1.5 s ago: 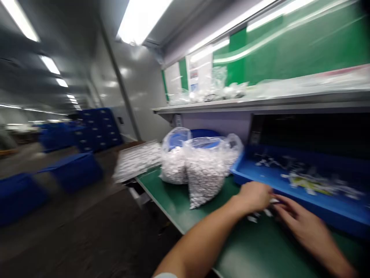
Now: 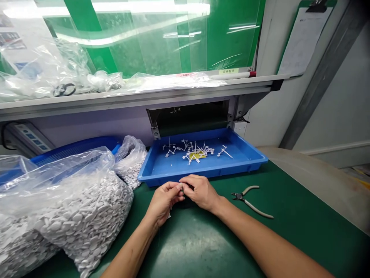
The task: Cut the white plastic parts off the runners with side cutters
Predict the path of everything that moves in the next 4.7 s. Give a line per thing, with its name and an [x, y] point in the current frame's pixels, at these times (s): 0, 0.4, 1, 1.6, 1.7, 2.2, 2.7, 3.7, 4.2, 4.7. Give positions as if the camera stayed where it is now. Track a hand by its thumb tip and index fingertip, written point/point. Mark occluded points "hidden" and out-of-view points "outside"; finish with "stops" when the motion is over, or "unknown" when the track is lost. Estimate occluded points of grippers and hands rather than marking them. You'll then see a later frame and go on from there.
small white plastic part: [181, 185] [183, 188] [182, 183] [182, 185] [182, 186] [183, 188] [182, 185] [169, 182] hidden hidden
small white plastic part: hidden hidden hidden hidden hidden hidden hidden [178, 198] [179, 200] [181, 191]
left hand: [183, 186]/[182, 187] [183, 187]/[182, 188] [183, 184]/[182, 184] [183, 184]/[183, 185] [183, 185]/[183, 186] [183, 185]/[183, 186] [183, 184]/[183, 188] [172, 182]/[168, 184] [180, 202]/[178, 199] [182, 192]/[184, 197]
right hand: [185, 185]/[179, 185] [186, 187]/[178, 187] [184, 184]/[179, 181] [184, 184]/[179, 182] [185, 185]/[179, 183] [186, 186]/[179, 184] [184, 186]/[180, 186] [181, 202]/[179, 197] [186, 197]/[183, 200] [184, 190]/[182, 192]

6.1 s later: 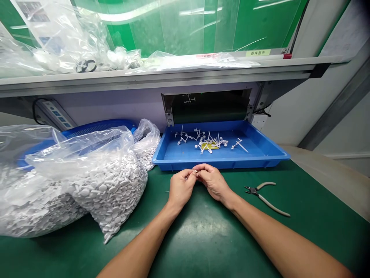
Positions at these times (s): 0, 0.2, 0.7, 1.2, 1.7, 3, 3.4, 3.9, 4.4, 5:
small white plastic part: [196, 172] [197, 173] [196, 174] [196, 175] [197, 173] [188, 170] [168, 166] hidden hidden hidden
small white plastic part: hidden hidden hidden hidden hidden hidden [182, 174] [194, 170] [197, 172] [198, 171]
left hand: [195, 173]/[200, 174] [195, 173]/[200, 175] [195, 173]/[199, 176] [196, 176]/[199, 181] [197, 170]/[200, 178] [188, 163]/[186, 173] [170, 160]/[169, 160] [191, 170]/[192, 173] [197, 173]/[199, 175] [199, 173]/[199, 175]
right hand: [196, 172]/[195, 170] [197, 172]/[195, 170] [199, 175]/[193, 173] [201, 176]/[194, 175] [200, 173]/[196, 172] [198, 174]/[193, 169] [187, 182]/[184, 179] [194, 170]/[194, 169] [199, 172]/[196, 171] [200, 172]/[196, 170]

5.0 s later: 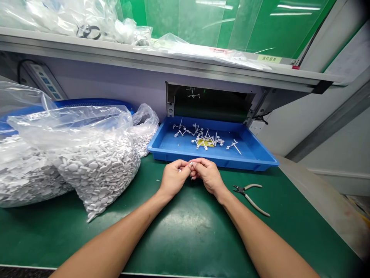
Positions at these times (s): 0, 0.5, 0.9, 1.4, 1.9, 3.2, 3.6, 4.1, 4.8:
small white plastic part: [191, 164] [191, 167] [191, 167] [189, 169] [188, 166] [160, 158] hidden hidden hidden
small white plastic part: [170, 176] [170, 176] [170, 176] [170, 176] [170, 176] [170, 176] [179, 173] [186, 163] [188, 163]
left hand: [192, 166]/[192, 168] [193, 166]/[189, 170] [192, 167]/[186, 170] [189, 167]/[184, 170] [191, 162]/[188, 169] [164, 148]/[162, 151] [169, 156]/[173, 157] [187, 164]/[185, 170] [188, 165]/[188, 168]
right hand: [193, 166]/[189, 163] [193, 168]/[188, 165] [193, 168]/[187, 165] [192, 171]/[185, 166] [190, 166]/[187, 165] [173, 180]/[167, 177] [181, 175]/[179, 174] [189, 164]/[185, 161] [191, 162]/[185, 160]

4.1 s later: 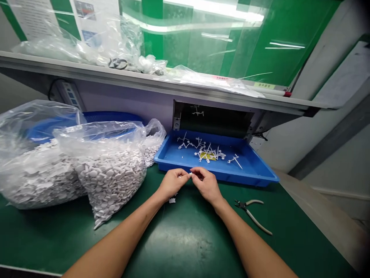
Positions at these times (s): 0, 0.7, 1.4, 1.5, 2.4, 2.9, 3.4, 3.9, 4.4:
small white plastic part: [190, 175] [194, 174] [193, 176] [192, 176] [189, 173] [192, 175] [192, 178] [185, 172] [175, 177]
left hand: [192, 176]/[190, 181] [193, 176]/[192, 179] [193, 175]/[190, 180] [192, 175]/[190, 180] [192, 169]/[189, 177] [192, 172]/[190, 178] [195, 174]/[188, 183] [187, 169]/[182, 175] [183, 170]/[184, 168]
right hand: [193, 176]/[190, 173] [195, 174]/[190, 172] [196, 176]/[190, 170] [196, 177]/[189, 172] [193, 175]/[188, 172] [193, 176]/[189, 174] [193, 178]/[191, 176] [192, 177]/[189, 176] [181, 190]/[181, 189]

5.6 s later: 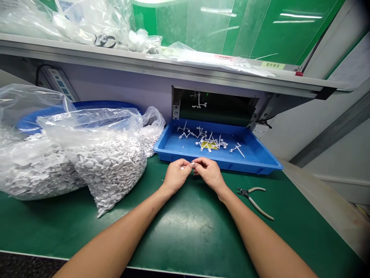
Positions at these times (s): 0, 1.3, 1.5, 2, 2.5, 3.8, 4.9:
small white plastic part: [174, 189] [174, 189] [174, 189] [174, 189] [174, 189] [192, 162] [193, 163]
left hand: [193, 164]/[192, 169] [195, 161]/[192, 164] [194, 160]/[191, 165] [195, 163]/[189, 168] [193, 162]/[189, 166] [193, 165]/[192, 166] [193, 165]/[197, 161]

